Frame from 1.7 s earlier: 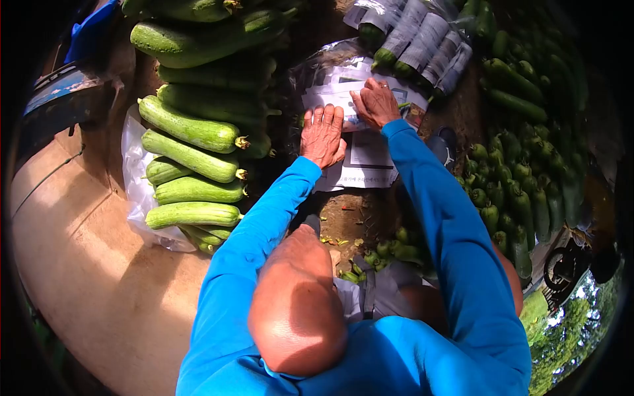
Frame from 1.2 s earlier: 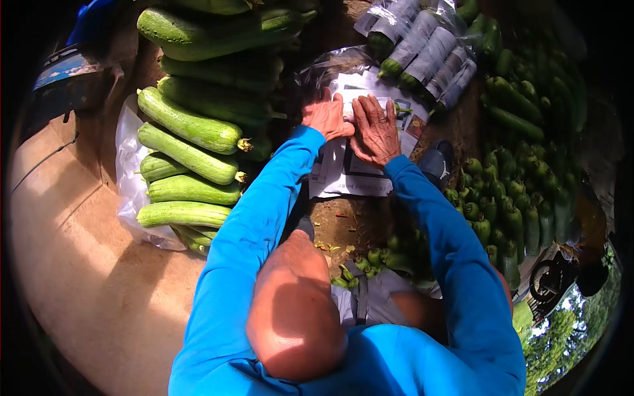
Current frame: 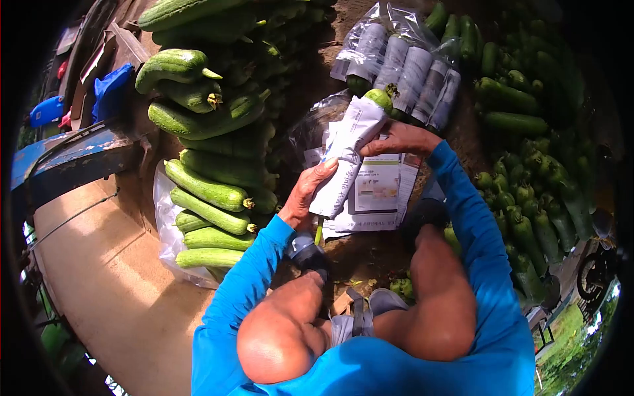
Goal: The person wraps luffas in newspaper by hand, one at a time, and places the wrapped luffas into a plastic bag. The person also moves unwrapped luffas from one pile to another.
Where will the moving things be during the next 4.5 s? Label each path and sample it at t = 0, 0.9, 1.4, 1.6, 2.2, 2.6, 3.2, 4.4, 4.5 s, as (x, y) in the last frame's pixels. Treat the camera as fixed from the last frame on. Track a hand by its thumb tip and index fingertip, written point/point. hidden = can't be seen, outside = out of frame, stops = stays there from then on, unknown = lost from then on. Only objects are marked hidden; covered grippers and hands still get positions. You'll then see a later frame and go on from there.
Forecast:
newspaper-wrapped luffa: (349, 153) (357, 69) (348, 43) (345, 50) stops
clear plastic bag: (398, 57) (409, 55) (401, 57) (402, 54) (396, 61) (392, 56) (393, 71) stops
left hand: (330, 160)/(345, 163) (370, 74)/(344, 72) (348, 62)/(327, 59) (346, 62)/(323, 49) (332, 68)/(325, 67) (342, 80)/(332, 69) (141, 223)/(139, 216) (181, 199)/(175, 168) (171, 217)/(162, 193)
right hand: (366, 143)/(361, 132) (374, 64)/(385, 62) (366, 77)/(368, 65) (379, 90)/(383, 77) (425, 101)/(434, 105) (425, 95)/(432, 103) (376, 203)/(368, 183) (367, 219)/(351, 182) (368, 218)/(351, 184)

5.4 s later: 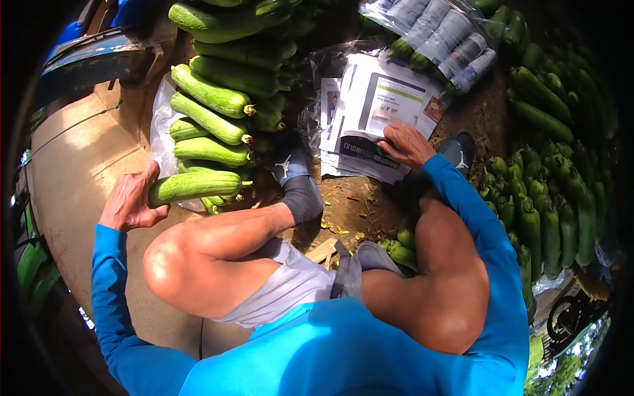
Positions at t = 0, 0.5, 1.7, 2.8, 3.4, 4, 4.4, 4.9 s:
green luffa: (196, 186) (365, 111) (375, 132) (392, 85) (385, 90) (369, 85) (396, 92) (478, 46)
newspaper sheet with tablet advert: (388, 107) (385, 96) (396, 107) (390, 83) (386, 90) (369, 85) (397, 91) (478, 46)
clear plastic bag: (436, 30) (436, 30) (436, 30) (436, 30) (436, 30) (436, 30) (444, 18) (453, 17)
left hand: (162, 205)/(153, 173) (343, 129)/(312, 110) (365, 134)/(360, 114) (385, 96)/(384, 76) (373, 90)/(378, 91) (369, 94)/(370, 92) (401, 95)/(383, 86) (464, 67)/(452, 54)
right hand: (382, 143)/(390, 137) (379, 145)/(388, 141) (392, 145)/(393, 139) (389, 109)/(399, 77) (383, 87)/(393, 87) (440, 63)/(453, 49) (466, 57)/(468, 57) (472, 55)/(474, 53)

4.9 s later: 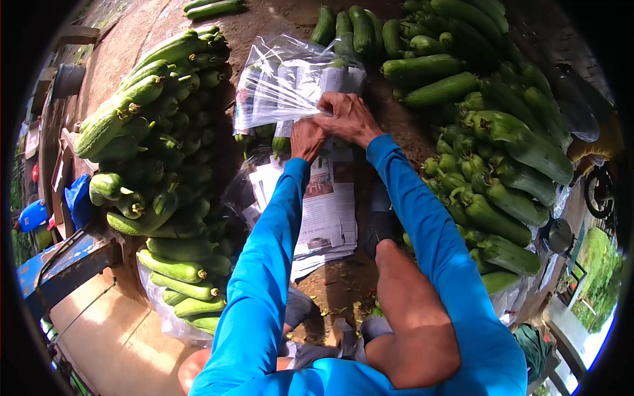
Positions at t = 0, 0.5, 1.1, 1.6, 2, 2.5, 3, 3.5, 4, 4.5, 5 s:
green luffa: (332, 87) (353, 94) (362, 105) (366, 110) (360, 113) (359, 108) stops
green luffa: (170, 267) (170, 267) (170, 267) (170, 267) (178, 267) (180, 269) (207, 302) (306, 216) (312, 231) (311, 214) (304, 192)
newspaper sheet with tablet advert: (332, 87) (353, 94) (362, 105) (367, 108) (360, 110) stops
newspaper sheet with photo: (322, 203) (322, 203) (322, 203) (322, 203) (322, 203) (322, 203) (322, 203) (289, 209) (293, 212) (300, 205) (298, 190)
clear plastic bag: (295, 81) (301, 87) (305, 96) stops
left hand: (331, 121)/(318, 114) (355, 123)/(338, 100) (367, 153)/(353, 131) (199, 298)/(192, 293) (160, 287)/(151, 257) (156, 281)/(148, 251) (187, 331)/(173, 302) (291, 243)/(282, 232) (299, 245)/(295, 226) (321, 232)/(308, 206) (312, 213)/(300, 183)
right hand: (319, 114)/(324, 106) (363, 94)/(360, 93) (356, 94)/(357, 99) (361, 96)/(357, 100) (353, 99)/(366, 100) (308, 253)/(291, 229) (330, 246)/(312, 239) (336, 244)/(332, 241) (331, 230)/(325, 224) (323, 200)/(319, 190) (316, 193)/(311, 173)

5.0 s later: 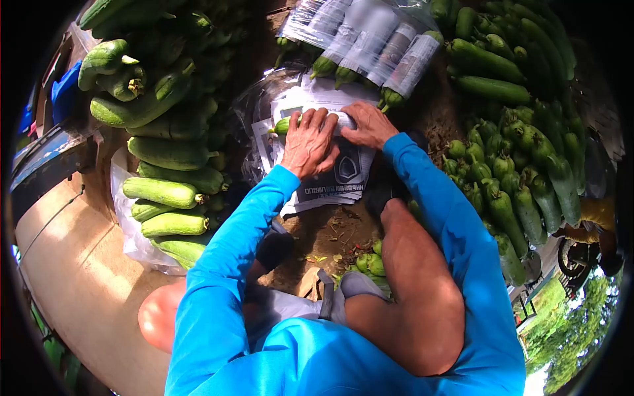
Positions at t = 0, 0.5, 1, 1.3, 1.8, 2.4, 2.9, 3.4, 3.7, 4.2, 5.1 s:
green luffa: (332, 123) (327, 108) (340, 136) (332, 93) (324, 116) (392, 33) (399, 40) (398, 37) (395, 46) stops
green luffa: (160, 192) (160, 192) (160, 192) (160, 192) (160, 192) (160, 192) (160, 192) (160, 192) (160, 192) (162, 193) (171, 211)
newspaper sheet with photo: (337, 117) (329, 106) (342, 136) (328, 96) (326, 111) (392, 32) (400, 37) (400, 34) (399, 40) stops
newspaper sheet with dark advert: (335, 173) (335, 173) (335, 173) (335, 173) (335, 173) (335, 173) (335, 173) (335, 173) (335, 173) (335, 173) (284, 172)
clear plastic bag: (362, 32) (362, 32) (362, 32) (362, 32) (366, 14) (371, 14) (372, 17) (359, 24) stops
left hand: (336, 148)/(334, 112) (319, 144)/(332, 100) (310, 150)/(318, 110) (308, 128)/(307, 89) (317, 126)/(310, 102) (386, 50)/(375, 38) (386, 57)/(387, 53) (392, 79)/(381, 62) (340, 168)/(338, 147) (148, 211)/(136, 178) (160, 239)/(145, 214)
right hand: (345, 128)/(345, 107) (338, 126)/(339, 94) (333, 108)/(321, 139) (340, 80)/(334, 121) (378, 56)/(388, 49) (399, 47)/(407, 49) (405, 38)/(432, 56) (382, 40)/(414, 30) (370, 61)/(374, 38) (311, 183)/(290, 155) (336, 198)/(318, 182)

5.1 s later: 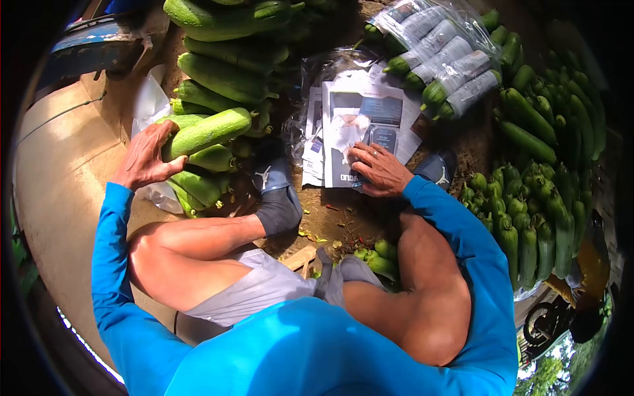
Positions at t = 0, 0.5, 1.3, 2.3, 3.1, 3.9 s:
green luffa: (206, 134) (361, 137) (358, 130) (360, 98) (358, 82) (457, 49)
newspaper sheet with dark advert: (362, 131) (367, 111) (366, 119) (359, 89) (363, 81) (459, 48)
clear plastic bag: (438, 49) (438, 49) (438, 49) (438, 49) (438, 49) (450, 34)
left hand: (182, 159)/(175, 128) (352, 151)/(331, 135) (355, 127)/(354, 111) (356, 133)/(359, 100) (361, 103)/(357, 68) (445, 66)/(432, 59)
right hand: (365, 184)/(355, 162) (361, 176)/(349, 163) (373, 136)/(377, 130) (370, 119)/(375, 88) (428, 59)/(444, 55) (450, 61)/(455, 57)

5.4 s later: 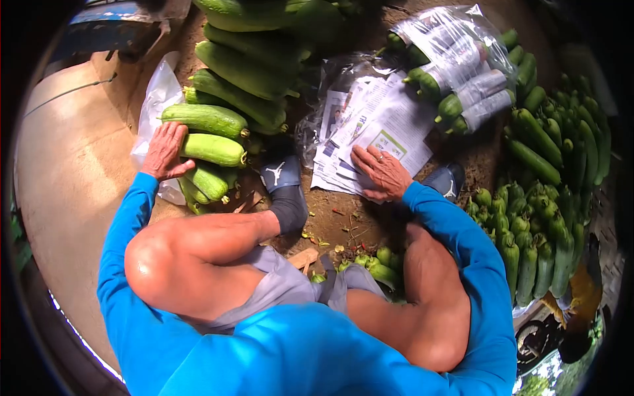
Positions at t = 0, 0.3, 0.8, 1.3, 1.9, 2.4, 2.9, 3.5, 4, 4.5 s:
green luffa: (208, 149) (207, 151) (324, 139) (361, 136) (357, 142) (357, 140) (358, 137) (373, 154) (369, 166) (355, 155)
newspaper sheet with green advert: (392, 134) (392, 134) (392, 134) (392, 134) (392, 134) (392, 134) (364, 141) (369, 137) (372, 141) (371, 143)
left hand: (189, 159)/(182, 125) (183, 168)/(180, 136) (265, 169)/(267, 118) (354, 157)/(337, 147) (347, 158)/(330, 146) (347, 155)/(329, 146) (345, 152)/(330, 136) (352, 165)/(343, 144) (349, 173)/(348, 152) (347, 156)/(353, 135)
right hand: (368, 189)/(357, 152) (373, 203)/(353, 171) (336, 167)/(359, 127) (351, 191)/(358, 168) (349, 190)/(355, 177) (345, 188)/(350, 171) (358, 185)/(361, 174) (357, 195)/(355, 178) (359, 190)/(358, 181) (364, 164)/(371, 158)

